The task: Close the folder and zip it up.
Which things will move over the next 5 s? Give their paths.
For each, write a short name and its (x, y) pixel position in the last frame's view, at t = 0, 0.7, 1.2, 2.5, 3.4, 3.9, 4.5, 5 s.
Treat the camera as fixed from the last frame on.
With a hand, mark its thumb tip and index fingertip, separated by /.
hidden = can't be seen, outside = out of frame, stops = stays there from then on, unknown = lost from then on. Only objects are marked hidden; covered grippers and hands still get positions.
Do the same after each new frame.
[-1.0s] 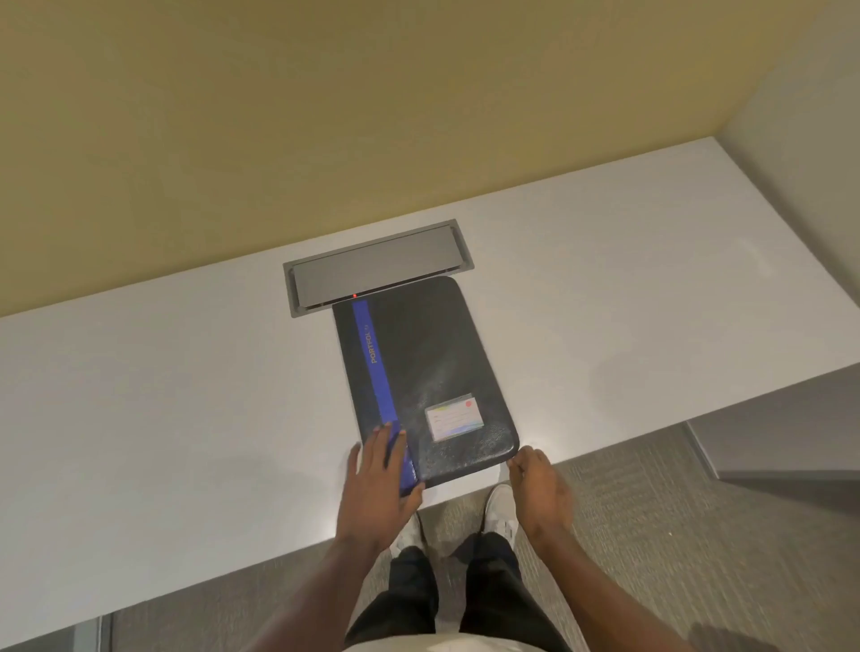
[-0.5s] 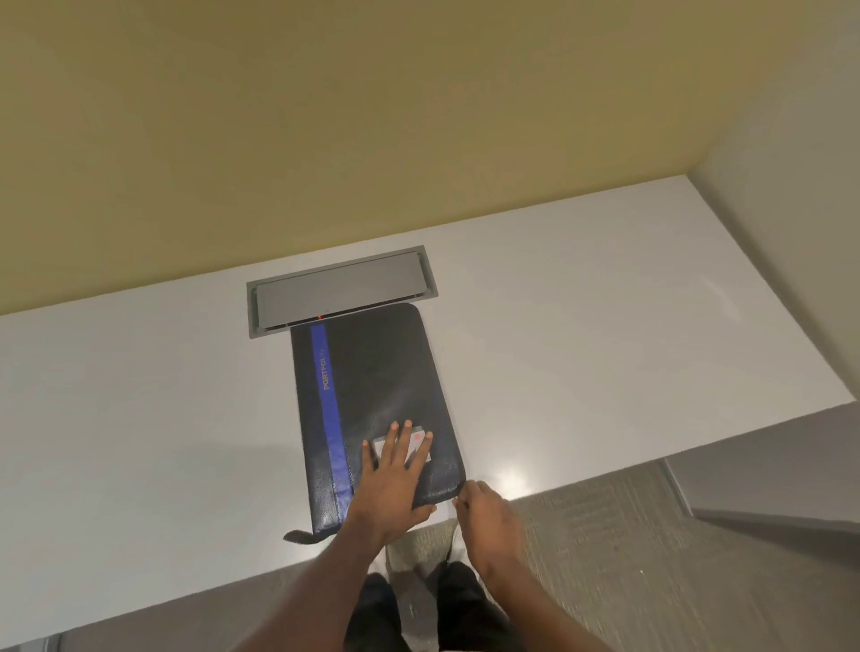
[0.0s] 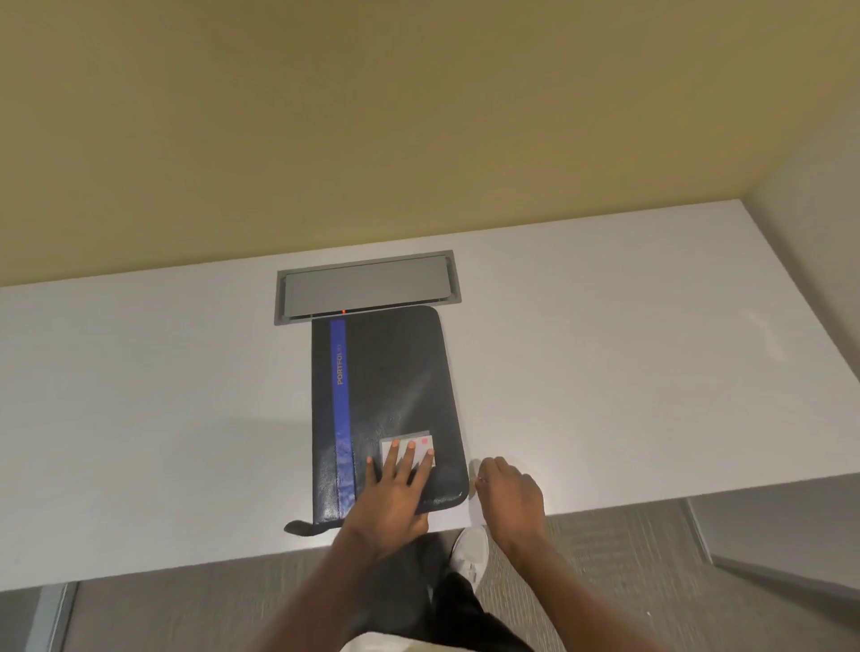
black portfolio folder with blue stripe: (387, 411) (386, 410) (383, 405) (391, 402) (388, 391) (391, 392) (393, 396) (396, 414)
left hand: (424, 511)/(425, 452) (417, 526)/(411, 493) (394, 348)/(380, 317) (401, 312)/(399, 306) (413, 318)/(415, 312) unknown
right hand: (483, 483)/(480, 476) (462, 392)/(465, 395) (459, 397)/(457, 403) (452, 316)/(449, 316) (383, 300)/(377, 305) (354, 313)/(346, 313) (391, 302)/(393, 286) (431, 384)/(449, 356)

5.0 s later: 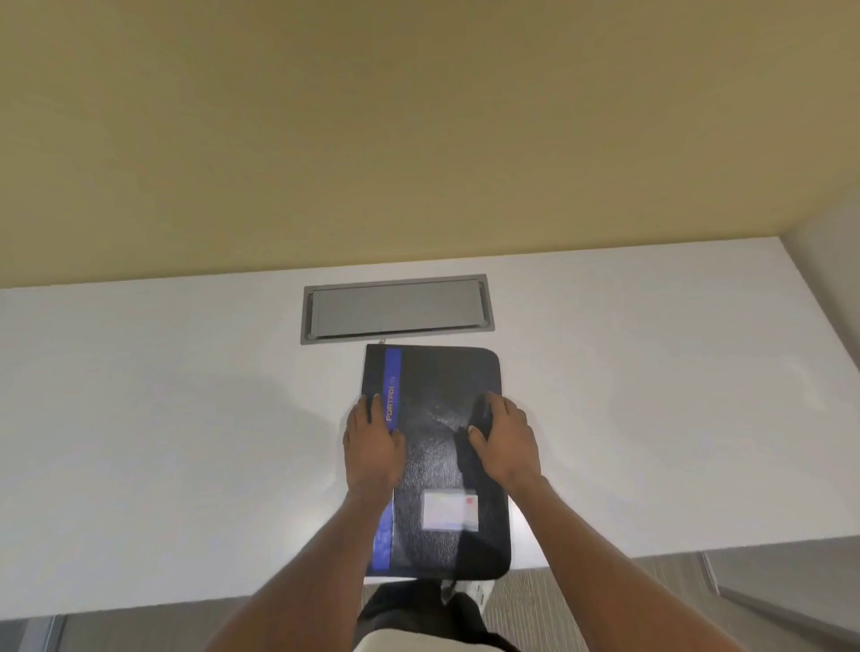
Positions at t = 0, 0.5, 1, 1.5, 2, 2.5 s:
black portfolio folder with blue stripe: (433, 454) (434, 459) (412, 448) (376, 368) (369, 362) (367, 357)
left hand: (394, 432)/(375, 397) (382, 468)/(360, 449) (346, 445)/(342, 442) (312, 373)/(316, 369) (310, 360)/(314, 360) (318, 380)/(318, 374)
right hand: (471, 426)/(489, 396) (478, 478)/(502, 453) (466, 434)/(470, 432) (431, 364)/(432, 362) (427, 356)/(423, 354) (398, 368)/(414, 348)

